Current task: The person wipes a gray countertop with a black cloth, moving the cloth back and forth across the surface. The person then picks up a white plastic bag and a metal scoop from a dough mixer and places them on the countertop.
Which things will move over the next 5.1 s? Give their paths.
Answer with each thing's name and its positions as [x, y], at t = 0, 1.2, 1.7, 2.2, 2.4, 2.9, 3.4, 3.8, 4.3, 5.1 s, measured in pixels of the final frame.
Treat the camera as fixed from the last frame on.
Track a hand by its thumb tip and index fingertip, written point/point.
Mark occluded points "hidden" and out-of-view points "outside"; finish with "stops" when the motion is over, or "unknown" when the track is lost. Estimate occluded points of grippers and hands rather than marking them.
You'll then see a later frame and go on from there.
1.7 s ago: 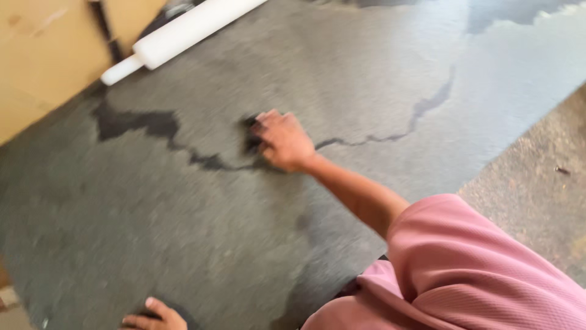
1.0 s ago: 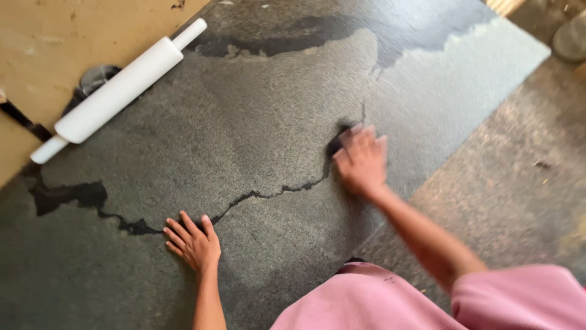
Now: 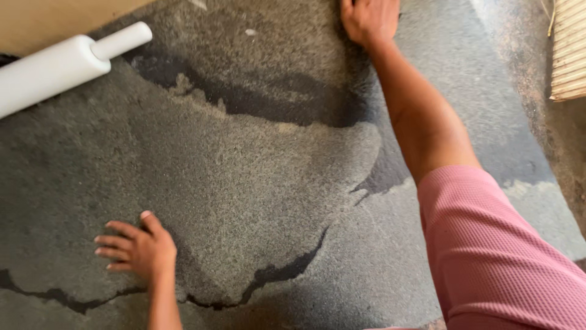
black cloth: hidden [187, 130] outside outside outside [540, 215] [371, 137] [198, 102] [289, 209] outside
left hand: [142, 218]/[104, 229] [155, 234]/[122, 235] [153, 231]/[122, 240] unknown

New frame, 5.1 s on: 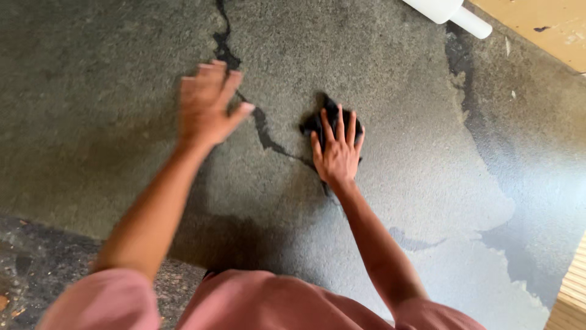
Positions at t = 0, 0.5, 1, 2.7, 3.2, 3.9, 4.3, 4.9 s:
black cloth: [331, 124] [358, 7] [377, 152] outside outside [259, 49] [213, 62] [271, 57]
left hand: [253, 108]/[240, 72] [234, 75]/[216, 45] [232, 65]/[215, 35] outside outside [11, 13]/outside [16, 15]/outside [25, 33]/outside
right hand: [316, 132]/[327, 107] [348, 6]/outside [367, 164]/[379, 139] outside outside [234, 65]/[248, 37] [195, 84]/[196, 53] unknown

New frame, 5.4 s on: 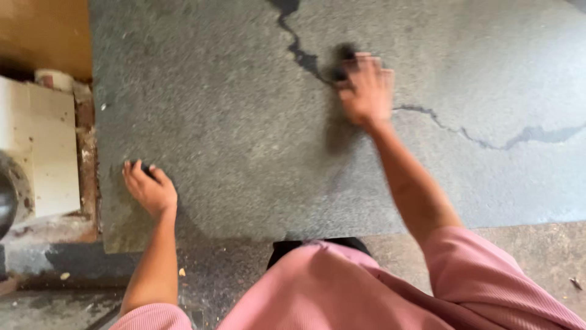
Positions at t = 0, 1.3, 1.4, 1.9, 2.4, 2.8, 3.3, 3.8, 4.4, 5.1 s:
black cloth: [348, 64] [88, 128] [85, 187] [248, 191] [437, 235] outside outside outside outside outside
left hand: [152, 167]/[139, 161] [79, 205]/[83, 197] [78, 207]/[84, 197] [225, 172]/[206, 157] [486, 236]/[493, 201] outside outside outside [585, 212]/[553, 196] [578, 211]/[548, 201]
right hand: [339, 93]/[344, 67] [93, 146]/[86, 120] [98, 199]/[80, 181] [233, 221]/[228, 198] [418, 237]/[441, 213] outside outside outside outside unknown

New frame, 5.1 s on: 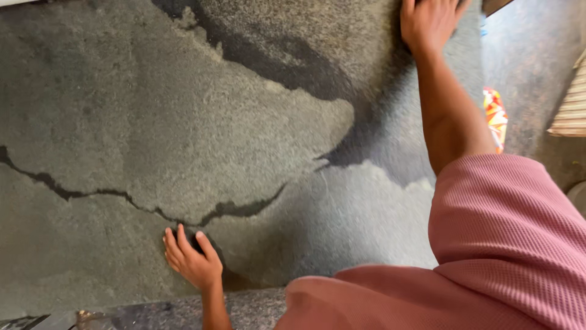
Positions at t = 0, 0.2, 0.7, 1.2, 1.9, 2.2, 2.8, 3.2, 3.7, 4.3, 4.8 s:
black cloth: [394, 104] [445, 76] [284, 248] outside outside outside outside outside outside outside outside
left hand: [201, 234]/[183, 227] [197, 236]/[177, 229] outside outside outside outside outside outside outside outside outside

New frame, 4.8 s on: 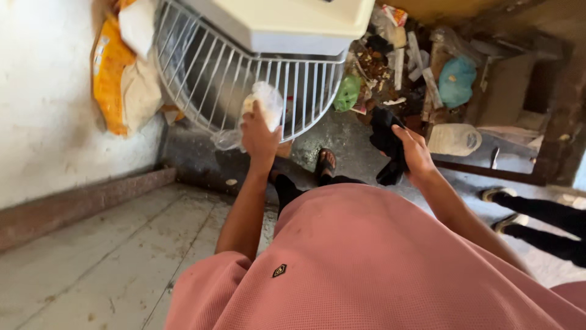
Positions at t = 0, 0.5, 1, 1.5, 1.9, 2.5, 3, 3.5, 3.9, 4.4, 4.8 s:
black cloth: [388, 145] [452, 160] outside outside outside outside outside outside [519, 183] [497, 140] [442, 162]
white plastic bag: [263, 107] [283, 136] [579, 122] outside outside outside outside outside hidden hidden hidden
left hand: [276, 129]/[253, 103] [261, 149]/[267, 133] [529, 99]/[526, 80] outside outside outside [531, 160]/[521, 143] [510, 188]/[485, 175] [432, 189]/[416, 184] [411, 201]/[400, 197] [498, 144]/[486, 130]
right hand: [396, 127]/[384, 132] [473, 141]/[457, 141] outside outside outside outside outside outside [537, 191]/[524, 178] [503, 140]/[501, 115] [446, 160]/[442, 137]

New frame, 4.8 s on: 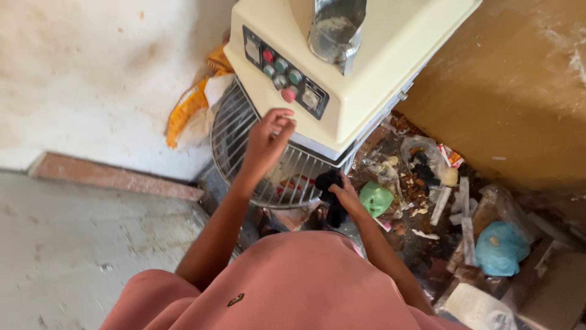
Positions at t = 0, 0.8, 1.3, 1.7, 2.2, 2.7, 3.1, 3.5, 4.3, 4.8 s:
black cloth: [331, 192] [327, 205] [319, 190] [330, 183] [307, 89] [454, 212] outside outside [292, 188] [302, 207]
metal scoop: [336, 31] [336, 31] [336, 31] [336, 31] [316, 19] [510, 173] outside outside hidden hidden
wire mixer bowl guard: [270, 165] [270, 165] [270, 165] [270, 165] [270, 165] [270, 165] [270, 165] [270, 165] [234, 153] [225, 166]
left hand: [291, 128]/[290, 118] [219, 147]/[222, 141] [224, 150]/[228, 142] [225, 151]/[229, 143] [224, 161]/[228, 154] [254, 180]/[259, 174] [325, 186]/[329, 180] [350, 191]/[354, 183] [235, 179]/[236, 165] [142, 193]/[138, 187]
right hand: [331, 188]/[340, 172] [339, 178]/[338, 186] [332, 162]/[330, 176] [340, 156]/[346, 159] [310, 52]/[320, 54] [487, 201]/[486, 205] outside outside [286, 173]/[302, 160] [299, 189]/[299, 189]

